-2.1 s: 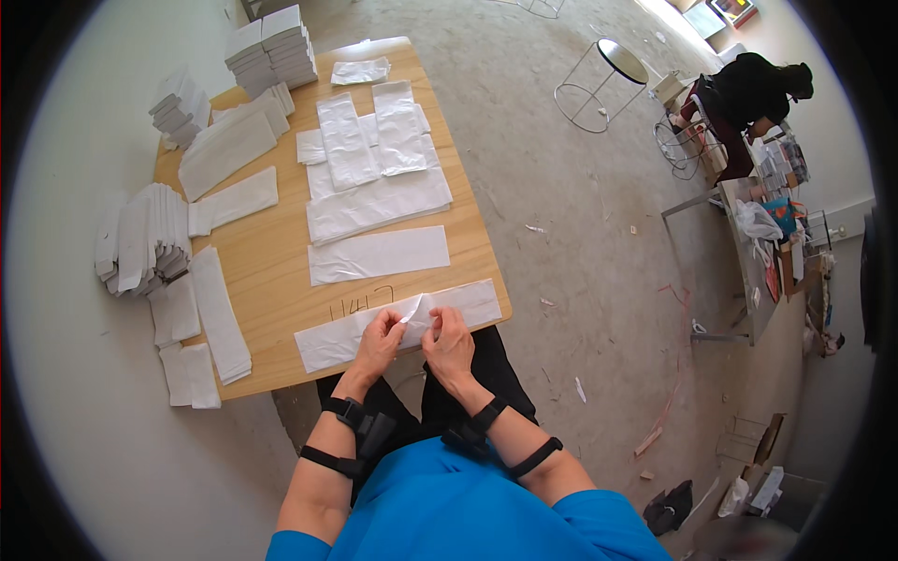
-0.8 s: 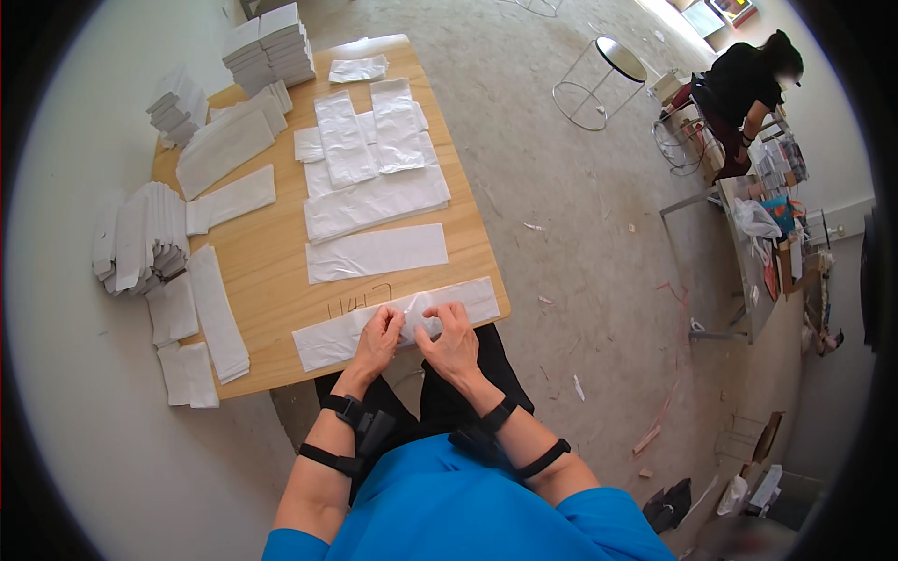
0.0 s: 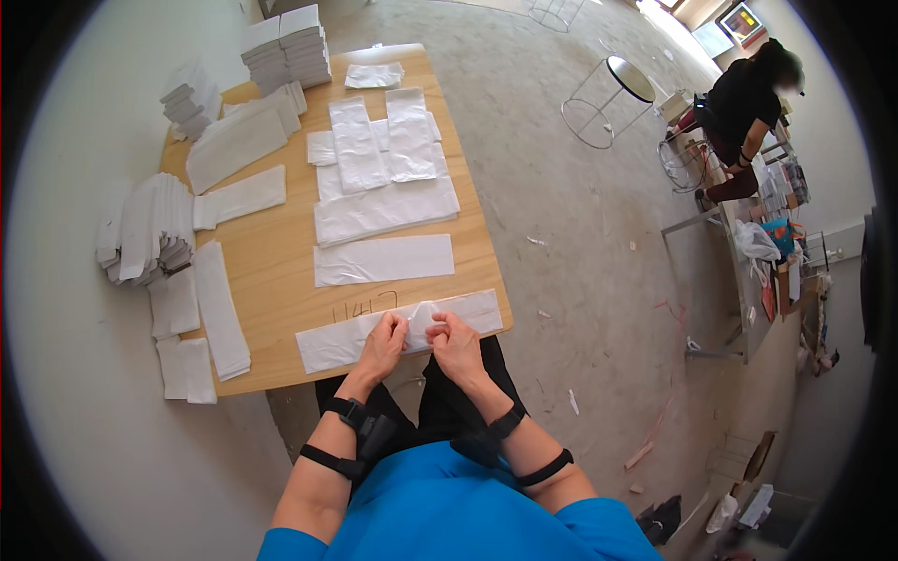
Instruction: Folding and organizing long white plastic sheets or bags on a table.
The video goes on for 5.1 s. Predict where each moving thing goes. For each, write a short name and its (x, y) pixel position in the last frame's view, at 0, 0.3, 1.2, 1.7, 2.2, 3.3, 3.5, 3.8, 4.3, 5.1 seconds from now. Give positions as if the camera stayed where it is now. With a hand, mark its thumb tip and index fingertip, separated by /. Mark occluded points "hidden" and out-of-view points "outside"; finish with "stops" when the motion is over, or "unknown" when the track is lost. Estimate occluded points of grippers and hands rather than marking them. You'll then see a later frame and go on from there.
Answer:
folded white sheet bundle: (400, 330) (400, 331) (399, 330) (398, 331) (389, 331) (372, 336) (352, 340) stops
left hand: (403, 320)/(402, 330) (404, 320)/(403, 331) (405, 319)/(404, 331) (390, 321)/(393, 330) (281, 347)/(277, 343) (423, 340)/(415, 307) (401, 328)/(383, 305) (380, 332)/(364, 316) (366, 329)/(353, 313) (394, 360)/(376, 299)
right hand: (445, 332)/(436, 318) (450, 333)/(444, 317) (457, 344)/(451, 340) (431, 334)/(429, 322) (431, 330)/(433, 318) (464, 319)/(473, 298) (420, 334)/(425, 306) (406, 342)/(411, 323) (435, 317)/(442, 321) (453, 319)/(458, 324)

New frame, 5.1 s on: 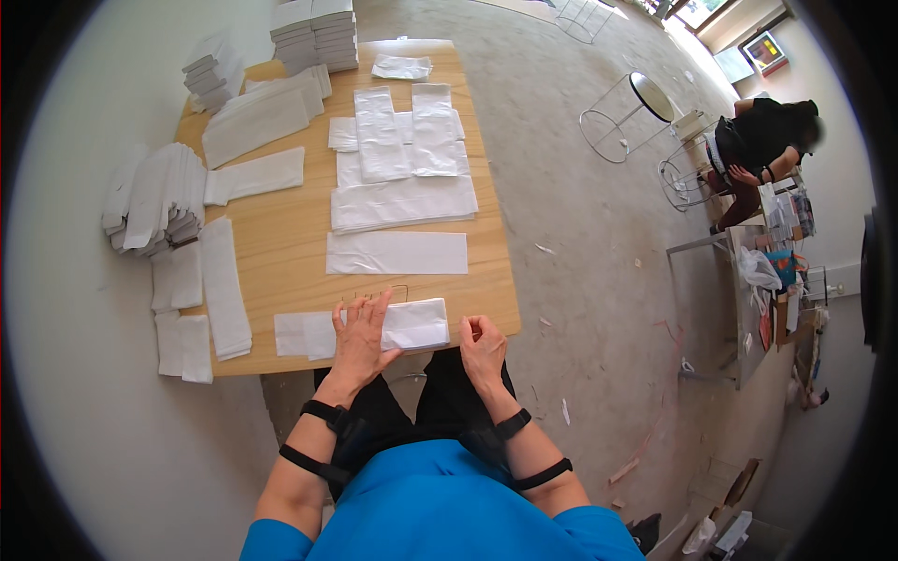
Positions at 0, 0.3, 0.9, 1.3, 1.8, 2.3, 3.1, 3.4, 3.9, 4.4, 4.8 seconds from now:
folded white sheet bundle: (365, 330) (364, 330) (361, 330) (364, 329) (371, 329) (440, 321) (426, 322) (427, 321) (428, 320) (435, 321) (437, 320)
left hand: (399, 354)/(389, 290) (404, 345)/(400, 312) (384, 333)/(384, 318) (292, 344)/(278, 347) (407, 365)/(405, 353) (350, 351)/(358, 313) (354, 358)/(371, 326) (368, 360)/(365, 333) (363, 346)/(358, 340) (362, 340)/(358, 337) (397, 347)/(397, 331)
right hand: (463, 318)/(467, 324) (451, 324)/(455, 320) (442, 317)/(444, 311) (453, 332)/(451, 329) (412, 320)/(411, 319) (498, 302)/(494, 299) (509, 300)/(523, 293) (412, 319)/(409, 309) (398, 317)/(395, 315) (397, 315)/(395, 322) (436, 312)/(442, 322)

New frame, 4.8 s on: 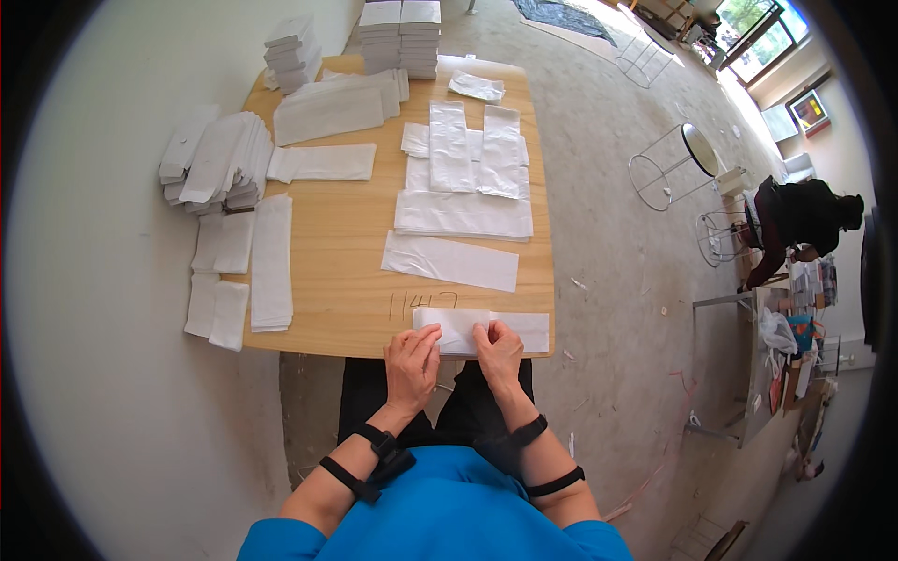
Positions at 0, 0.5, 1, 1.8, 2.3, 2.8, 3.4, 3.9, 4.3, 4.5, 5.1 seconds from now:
folded white sheet bundle: (478, 331) (479, 331) (484, 331) (485, 332) (483, 330) (480, 331) (487, 330) (492, 329) (496, 330) (495, 327) (509, 326)
left hand: (437, 350)/(440, 334) (421, 346)/(423, 328) (421, 347)/(421, 330) (410, 355)/(404, 342) (414, 360)/(406, 350) (413, 364)/(406, 361) (428, 360)/(426, 298) (433, 361)/(437, 297) (431, 364)/(432, 301) (432, 358)/(434, 304) (375, 274)/(366, 273)
right hand: (478, 324)/(481, 334) (475, 325)/(482, 335) (505, 327)/(506, 326) (473, 329)/(475, 324) (444, 319)/(450, 317) (432, 316)/(434, 314) (474, 345)/(490, 299) (472, 358)/(476, 304) (477, 361)/(484, 307) (471, 352)/(475, 307) (431, 271)/(437, 263)

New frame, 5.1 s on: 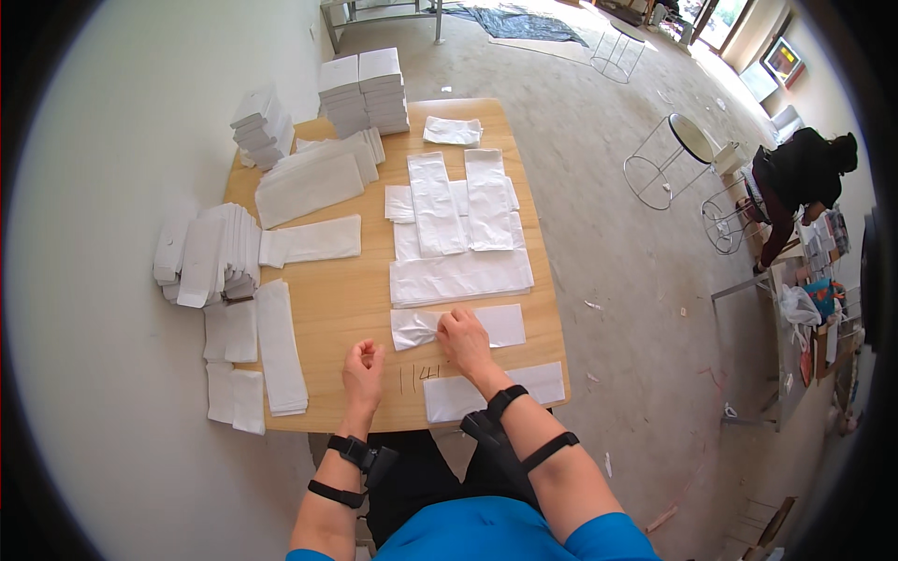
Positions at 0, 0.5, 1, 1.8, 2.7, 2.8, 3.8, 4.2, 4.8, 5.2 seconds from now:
long white plastic sheet: (457, 327) (454, 332) (382, 409) (411, 441) (428, 391) stops
left hand: (381, 345)/(372, 344) (395, 341)/(388, 341) (350, 414)/(354, 401) (337, 442)/(345, 428) (361, 388)/(363, 388) (361, 388)/(362, 388) (475, 387)/(473, 391) (475, 385)/(476, 391) (470, 383)/(470, 391) (469, 381)/(471, 389)
right hand: (436, 334)/(441, 326) (511, 331)/(520, 327) (476, 415)/(462, 409) (491, 425)/(482, 424) (493, 385)/(495, 387) (492, 385)/(495, 387) (488, 389)/(491, 390) (484, 390)/(487, 393) (489, 385)/(493, 390) (493, 406)/(502, 404)

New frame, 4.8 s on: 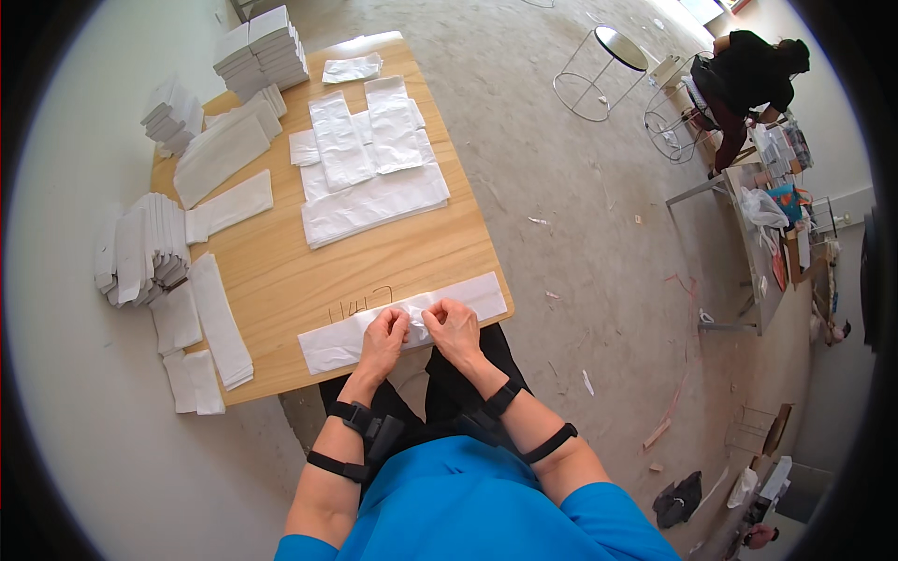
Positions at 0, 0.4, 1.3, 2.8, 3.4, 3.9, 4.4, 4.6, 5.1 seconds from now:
long white plastic sheet: (363, 338) (362, 337) (363, 337) (360, 336) (359, 337) (355, 338) (308, 345) (310, 344) (316, 342)
left hand: (407, 313)/(410, 322) (404, 311)/(410, 320) (414, 331)/(406, 316) (401, 315)/(402, 323) (401, 312)/(402, 317) (375, 321)/(378, 322) (286, 359)/(266, 347) (289, 346)/(269, 339) (286, 353)/(281, 358)
right hand: (427, 312)/(433, 318) (434, 333)/(444, 329) (420, 326)/(429, 330) (423, 327)/(431, 331) (421, 320)/(414, 305) (435, 318)/(427, 303) (437, 314)/(431, 302) (437, 312)/(434, 301) (377, 347)/(373, 317)

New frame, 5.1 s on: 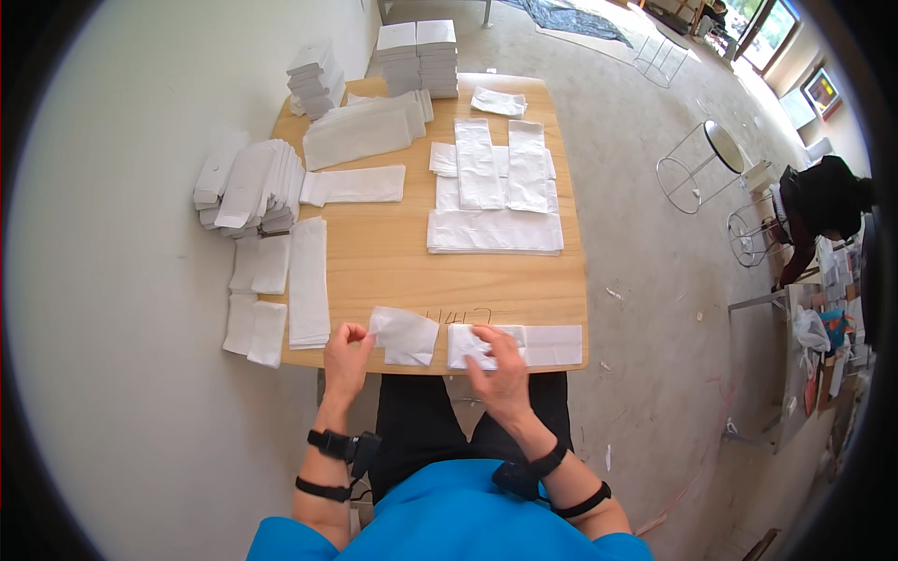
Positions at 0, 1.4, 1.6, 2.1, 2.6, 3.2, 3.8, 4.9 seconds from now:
long white plastic sheet: (404, 335) (370, 474) (377, 490) (379, 528) (363, 495) (421, 422) (448, 421) (440, 414)
left hand: (372, 335)/(363, 338) (351, 482)/(350, 472) (357, 490)/(358, 481) (350, 501)/(356, 491) (349, 493)/(339, 492) (404, 433)/(371, 395) (436, 423)/(433, 416) (416, 409)/(395, 368)
right hand: (470, 358)/(477, 331) (392, 481)/(392, 458) (406, 499)/(404, 497) (413, 525)/(404, 525) (399, 511)/(402, 484) (452, 420)/(451, 423) (455, 401)/(456, 403) (474, 421)/(468, 393)

